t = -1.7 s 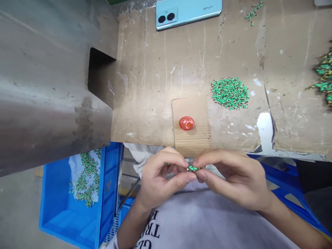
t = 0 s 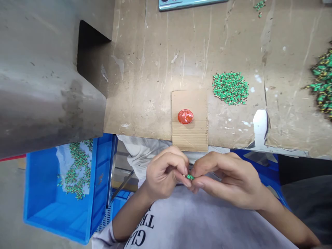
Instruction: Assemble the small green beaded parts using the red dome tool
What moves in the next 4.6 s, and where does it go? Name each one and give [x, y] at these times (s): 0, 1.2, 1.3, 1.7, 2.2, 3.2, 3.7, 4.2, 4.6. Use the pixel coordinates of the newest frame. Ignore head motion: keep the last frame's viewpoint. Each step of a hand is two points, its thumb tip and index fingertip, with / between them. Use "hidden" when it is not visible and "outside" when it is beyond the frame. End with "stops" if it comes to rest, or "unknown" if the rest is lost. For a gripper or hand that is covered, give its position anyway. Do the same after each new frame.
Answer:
green and gold beaded part: [189, 177] [193, 172] [192, 171] [190, 168] [189, 167] [191, 178] [190, 178] [191, 183] [188, 181]
left hand: [199, 186]/[186, 178] [192, 176]/[194, 170] [190, 174]/[194, 170] [189, 172]/[189, 173] [186, 164]/[188, 168] [193, 186]/[186, 178] [187, 183]/[187, 180] [190, 185]/[190, 183] [189, 184]/[187, 183]
right hand: [192, 183]/[193, 183] [202, 177]/[197, 184] [202, 177]/[197, 185] [199, 175]/[193, 182] [194, 174]/[190, 172] [199, 185]/[193, 190] [195, 181]/[190, 183] [192, 184]/[193, 186] [190, 178]/[190, 186]

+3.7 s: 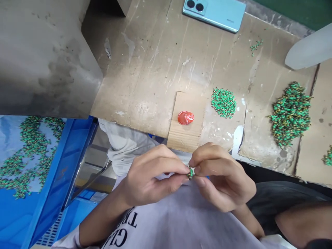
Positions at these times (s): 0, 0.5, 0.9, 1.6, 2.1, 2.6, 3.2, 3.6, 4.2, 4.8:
green and gold beaded part: [191, 173] [191, 177] [187, 176] [184, 170] [186, 176] [185, 179] [192, 180] [193, 182] [193, 180] [193, 174]
left hand: [190, 177]/[188, 174] [190, 179]/[190, 177] [190, 178]/[187, 178] [182, 170]/[181, 175] [189, 180]/[184, 179] [187, 177]/[183, 184] [192, 177]/[188, 182] [193, 180]/[188, 185] [190, 174]/[187, 184] [197, 178]/[189, 180]
right hand: [192, 177]/[192, 177] [193, 179]/[193, 180] [188, 174]/[189, 181] [191, 167]/[187, 175] [191, 173]/[190, 184] [192, 176]/[190, 186] [195, 184]/[195, 187] [194, 182]/[199, 192] [191, 182]/[192, 184] [190, 178]/[187, 178]

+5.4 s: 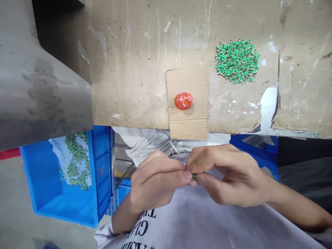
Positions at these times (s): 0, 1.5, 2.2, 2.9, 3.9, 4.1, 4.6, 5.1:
bunch of green and gold beaded parts: hidden hidden hidden hidden [166, 140] [167, 153] [175, 148] [174, 147]
left hand: [191, 171]/[190, 179] [191, 172]/[191, 178] [188, 171]/[191, 183] [192, 180]/[187, 178] [168, 140]/[168, 135] [167, 138]/[174, 147] [169, 143]/[174, 146] [169, 137]/[185, 136]
right hand: [193, 178]/[199, 188] [189, 181]/[196, 173] [191, 185]/[200, 177] [188, 187]/[196, 180] outside outside [249, 84]/[248, 88] [257, 78]/[256, 76]

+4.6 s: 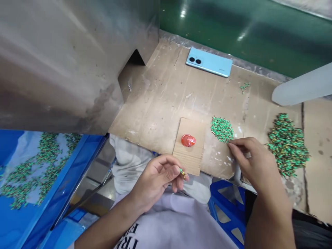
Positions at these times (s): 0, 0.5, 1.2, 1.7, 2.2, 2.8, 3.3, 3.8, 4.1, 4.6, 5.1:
bunch of green and gold beaded parts: [183, 173] [181, 172] hidden hidden hidden [174, 167] [179, 165] [179, 169] [175, 167] [169, 165] [169, 162]
tiny green bead pin: hidden hidden [230, 138] [230, 137] [197, 163] [191, 164] [201, 150] [196, 141] stops
left hand: [183, 167]/[179, 172] [182, 162]/[189, 166] [188, 167]/[178, 172] [182, 162]/[180, 166] [195, 159]/[193, 165] [190, 161]/[187, 169] [188, 163]/[190, 160] [182, 160]/[176, 161] [187, 167]/[181, 168] [186, 168]/[173, 166] [185, 172]/[178, 165]
right hand: [229, 144]/[228, 146] [234, 143]/[233, 141] [233, 139]/[229, 139] [234, 137]/[230, 137] [199, 163]/[198, 165] [191, 165]/[191, 166] [203, 151]/[201, 156] [199, 143]/[197, 147] stops

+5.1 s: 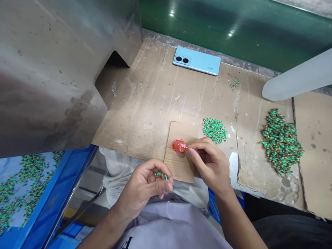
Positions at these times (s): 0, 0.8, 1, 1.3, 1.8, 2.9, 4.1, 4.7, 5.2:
green and gold beaded part: [166, 178] [180, 175] [182, 175] [181, 174] [180, 185] [184, 189] [183, 200] stops
bunch of green and gold beaded parts: [159, 174] [169, 173] [172, 175] [171, 173] [163, 178] hidden hidden hidden hidden
tiny green bead pin: [186, 148] [198, 154] [197, 153] [197, 153] [189, 185] hidden hidden hidden hidden
left hand: [176, 186]/[169, 177] [182, 180]/[186, 173] [183, 180]/[187, 174] [182, 178]/[184, 172] [189, 191]/[182, 183] [192, 196]/[188, 191] [194, 214]/[182, 205] [194, 220]/[179, 203] [190, 212]/[179, 207]
right hand: [189, 148]/[188, 152] [202, 157]/[200, 158] [200, 156]/[198, 157] [200, 155]/[198, 157] [192, 186]/[190, 190] [187, 187]/[187, 195] [187, 204]/[189, 208] [187, 203]/[185, 206] [190, 203]/[186, 210]

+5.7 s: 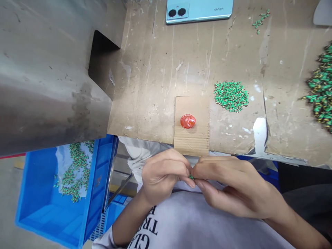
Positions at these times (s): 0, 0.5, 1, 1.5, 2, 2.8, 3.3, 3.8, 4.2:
green and gold beaded part: [191, 177] [201, 172] [200, 171] [197, 170] [196, 167] [206, 168] [204, 178] [202, 181] [198, 183]
left hand: [195, 176]/[193, 182] [204, 177]/[203, 169] [196, 173]/[206, 168] [194, 173]/[198, 173] [193, 171]/[197, 171] [207, 176]/[207, 172] [205, 179]/[200, 179] [206, 185]/[198, 178] [196, 177]/[196, 183]
right hand: [198, 179]/[192, 188] [208, 174]/[202, 189] [208, 175]/[199, 184] [206, 174]/[199, 184] [209, 171]/[198, 179] [201, 174]/[200, 169] [201, 179]/[201, 185] [201, 182]/[205, 190] [196, 184]/[209, 194]

